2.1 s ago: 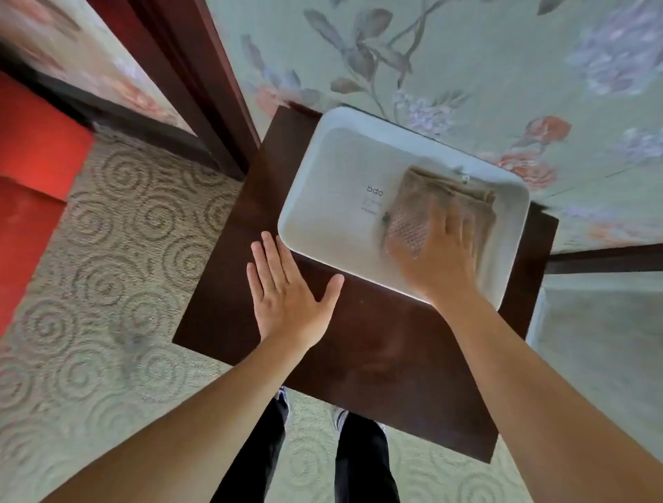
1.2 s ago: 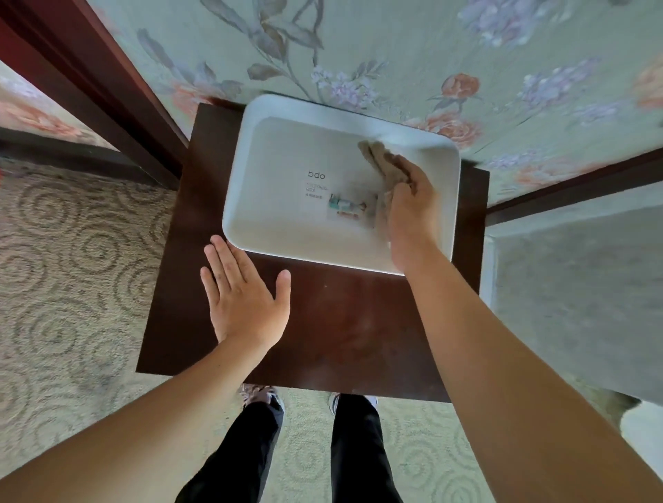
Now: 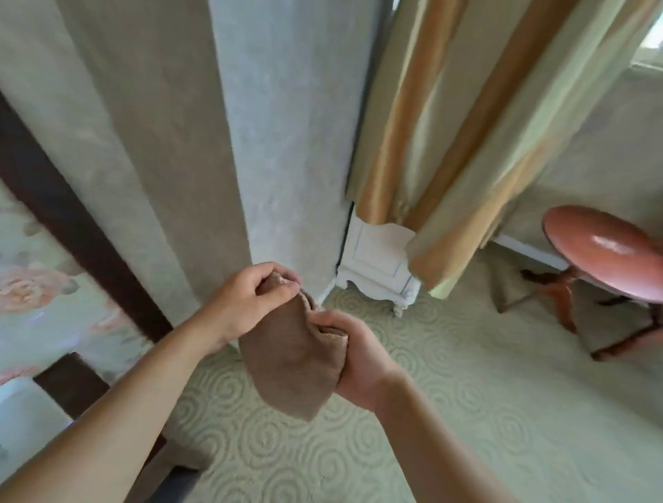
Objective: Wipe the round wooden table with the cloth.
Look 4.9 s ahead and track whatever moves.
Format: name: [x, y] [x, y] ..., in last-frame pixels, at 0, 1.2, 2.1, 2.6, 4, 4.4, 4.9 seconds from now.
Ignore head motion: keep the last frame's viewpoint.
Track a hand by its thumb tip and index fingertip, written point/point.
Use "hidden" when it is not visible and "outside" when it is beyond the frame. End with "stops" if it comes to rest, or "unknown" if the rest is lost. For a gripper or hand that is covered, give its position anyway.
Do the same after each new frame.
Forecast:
brown textured cloth: [293, 351] outside outside outside [617, 244] [617, 231] [614, 235]
left hand: [298, 286]/[301, 284] outside [633, 232]/[607, 229] [592, 240]/[575, 231] stops
right hand: [303, 319]/[281, 322] outside outside outside [604, 249]/[606, 239] [604, 228]/[609, 224] [603, 234]/[602, 230]

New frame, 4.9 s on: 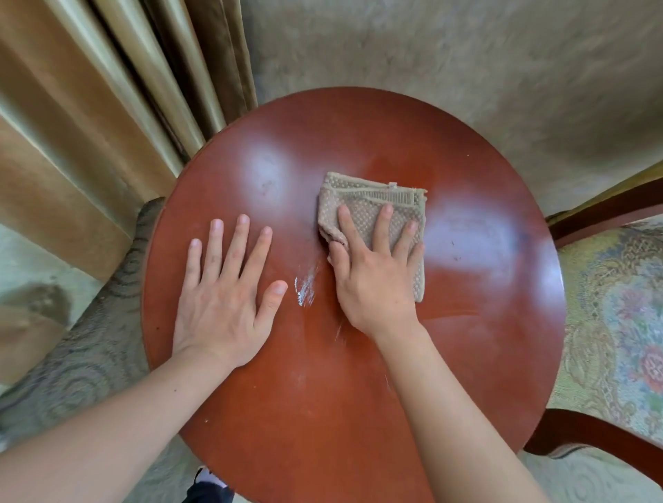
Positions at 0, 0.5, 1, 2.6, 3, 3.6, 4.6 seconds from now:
brown textured cloth: [374, 233] [339, 224] [338, 299] [440, 375] [435, 305] [429, 216] [349, 227]
right hand: [337, 240]/[348, 204] [317, 219]/[313, 200] [290, 323]/[306, 272] [400, 365]/[428, 332] unknown

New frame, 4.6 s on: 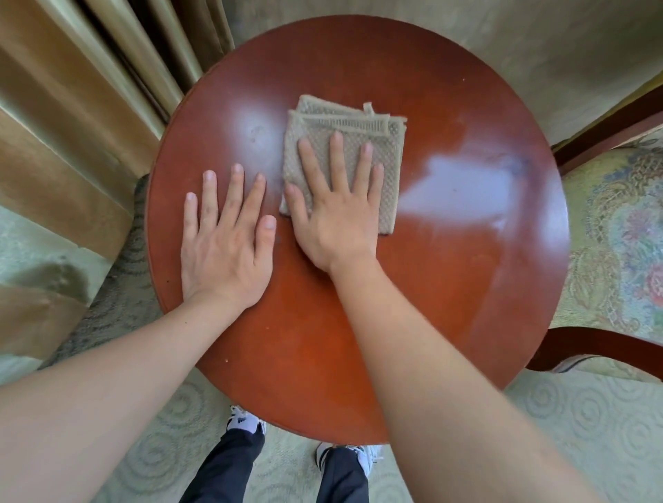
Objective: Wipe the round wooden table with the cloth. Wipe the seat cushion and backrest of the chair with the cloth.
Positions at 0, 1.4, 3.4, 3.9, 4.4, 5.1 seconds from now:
brown textured cloth: [344, 166] [304, 334] hidden hidden outside outside
left hand: [268, 214]/[254, 175] [268, 220]/[252, 177] outside outside/[635, 268] [635, 264]/[606, 232] [650, 272]/[626, 238]
right hand: [294, 187]/[308, 144] [246, 352]/[274, 304] unknown

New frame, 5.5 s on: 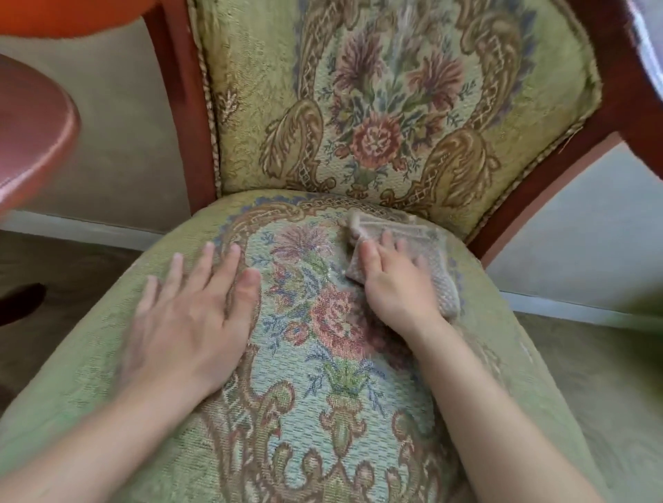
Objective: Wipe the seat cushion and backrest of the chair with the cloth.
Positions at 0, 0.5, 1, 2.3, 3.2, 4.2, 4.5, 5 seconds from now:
brown textured cloth: [404, 261] [337, 266] [436, 224] [422, 251] [555, 257] [453, 257] [449, 240] [353, 297]
left hand: [248, 276]/[237, 236] [240, 271]/[233, 233] [245, 274]/[232, 234] [241, 271]/[229, 236] [240, 272]/[230, 236] [238, 272]/[232, 236] [235, 271]/[230, 238] [241, 264]/[234, 230]
right hand: [366, 244]/[367, 231] [378, 235]/[337, 251] [437, 220]/[427, 229] [380, 227]/[373, 234] [600, 207]/[555, 218] [546, 193]/[483, 202] [424, 220]/[405, 232] [293, 314]/[292, 274]

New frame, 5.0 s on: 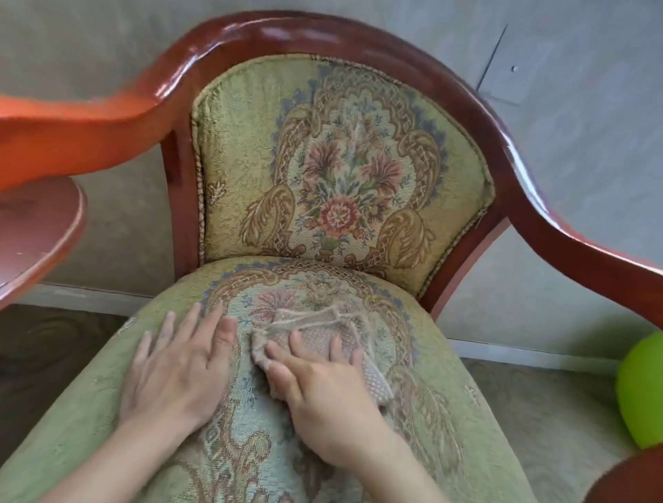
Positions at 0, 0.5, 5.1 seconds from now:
brown textured cloth: [321, 347] [311, 324] [388, 106]
left hand: [229, 323]/[219, 293] [268, 267]/[261, 250] [267, 276]/[268, 261]
right hand: [271, 365]/[270, 330] [322, 319]/[313, 337] [359, 90]/[375, 69]

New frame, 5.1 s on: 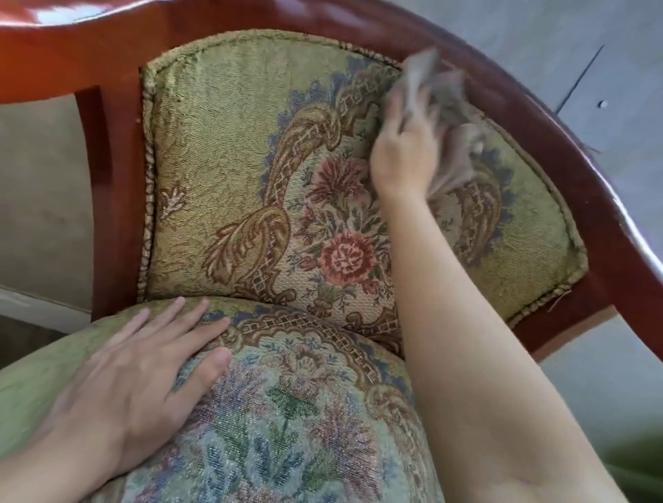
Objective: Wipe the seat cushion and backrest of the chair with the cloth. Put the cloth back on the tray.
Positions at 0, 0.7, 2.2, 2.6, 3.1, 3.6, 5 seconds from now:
brown textured cloth: [437, 122] [331, 256] hidden hidden hidden hidden hidden
right hand: [401, 93]/[426, 70] [352, 220]/[319, 232] unknown

